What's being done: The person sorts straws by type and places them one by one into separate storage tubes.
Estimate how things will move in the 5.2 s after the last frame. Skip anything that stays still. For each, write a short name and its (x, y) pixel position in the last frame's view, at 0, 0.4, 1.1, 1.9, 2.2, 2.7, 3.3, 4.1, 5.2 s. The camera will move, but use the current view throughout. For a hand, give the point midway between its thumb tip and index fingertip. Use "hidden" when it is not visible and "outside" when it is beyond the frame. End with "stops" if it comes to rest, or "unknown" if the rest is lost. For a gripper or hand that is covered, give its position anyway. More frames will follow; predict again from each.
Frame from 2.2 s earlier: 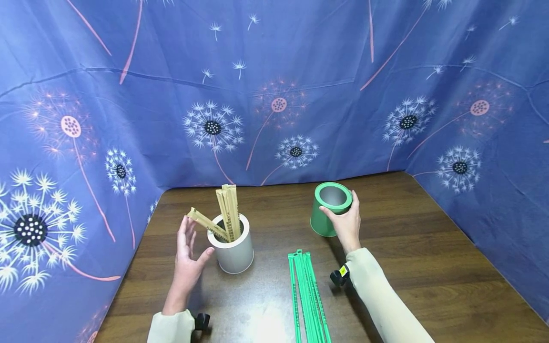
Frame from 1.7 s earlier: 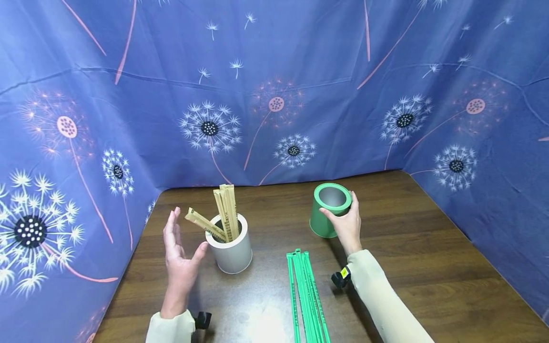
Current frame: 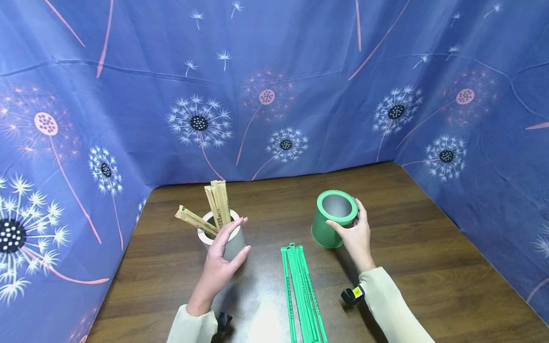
green storage tube: (334, 219) (336, 224) (337, 233) stops
green wrapped straw: (288, 295) (288, 295) (288, 295) (288, 295) (289, 294) (289, 295) (280, 292) (274, 272) (292, 210)
left hand: (251, 235) (259, 237) (277, 254) (290, 282) (291, 286) (292, 288) (287, 286) (285, 260) (300, 209)
right hand: (349, 211) (351, 216) (353, 226) stops

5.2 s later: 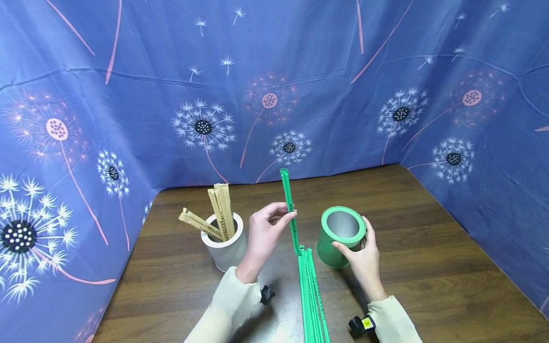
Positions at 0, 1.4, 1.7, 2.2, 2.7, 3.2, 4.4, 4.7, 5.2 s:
green wrapped straw: (292, 212) (306, 187) (312, 186) (319, 188) (324, 199) (326, 206) (328, 219) stops
left hand: (301, 212) (316, 186) (323, 184) (330, 187) (334, 197) (335, 205) (336, 212) (330, 212) (321, 214)

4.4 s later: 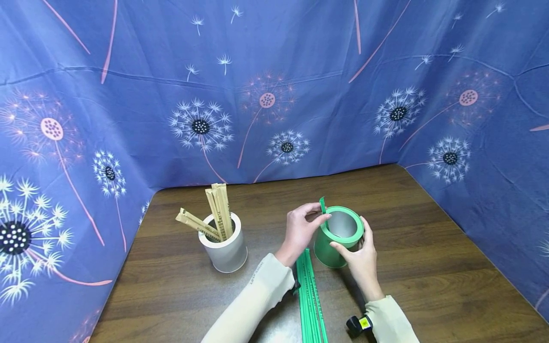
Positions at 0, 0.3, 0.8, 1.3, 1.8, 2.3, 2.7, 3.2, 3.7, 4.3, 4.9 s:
green wrapped straw: hidden hidden hidden hidden hidden (301, 295) (301, 295) (303, 294) (302, 295) (298, 295) (285, 295)
left hand: (334, 212) (328, 212) (319, 214) (307, 216) (305, 232) (305, 241) (305, 260) (304, 282) (304, 282) (298, 279) (297, 278)

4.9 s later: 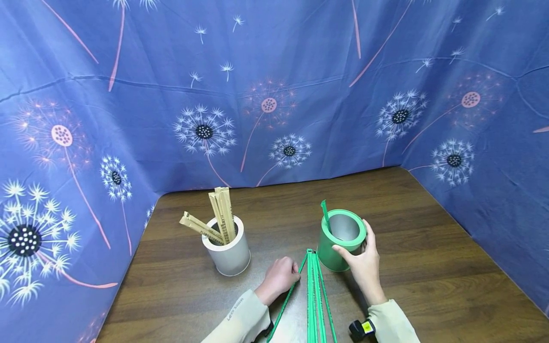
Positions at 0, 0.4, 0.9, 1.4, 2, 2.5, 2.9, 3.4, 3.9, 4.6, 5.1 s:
green wrapped straw: (287, 297) (287, 291) (287, 287) (288, 271) (290, 250) (295, 231) (302, 216) (307, 205) (312, 200) (318, 202) (321, 205)
left hand: (300, 281) (301, 272) (300, 268) (299, 254) (298, 237) (303, 220) (310, 207) (314, 195) (320, 190) (325, 192) (328, 196)

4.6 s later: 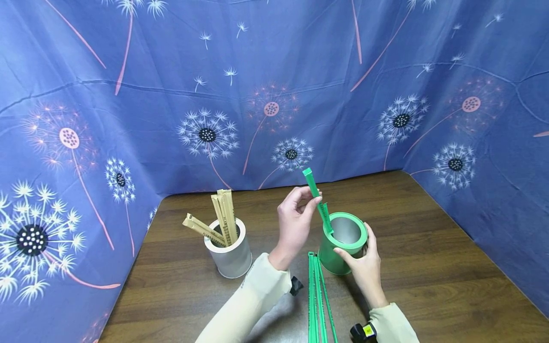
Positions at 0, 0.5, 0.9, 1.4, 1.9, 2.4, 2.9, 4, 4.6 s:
green wrapped straw: (320, 204) (322, 207) (325, 212) (328, 216) stops
left hand: (326, 194) (329, 198) (333, 204) (336, 211) (337, 217) (337, 219) (334, 220) (318, 229) (313, 238)

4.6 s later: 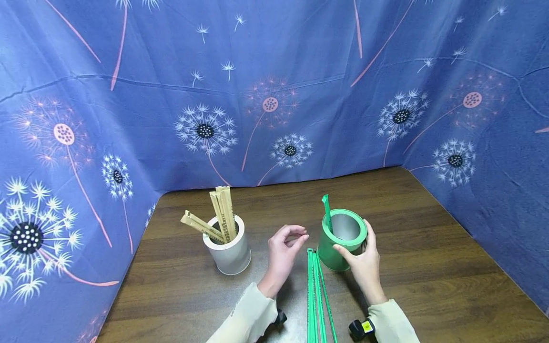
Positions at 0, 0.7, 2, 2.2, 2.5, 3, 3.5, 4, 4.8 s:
green wrapped straw: (310, 296) (310, 296) (310, 296) (310, 296) (310, 296) (313, 297) (312, 297) (309, 297) (299, 293)
left hand: (313, 235) (314, 249) (315, 274) (316, 278) (316, 278) (316, 284) (316, 284) (314, 285) (313, 275)

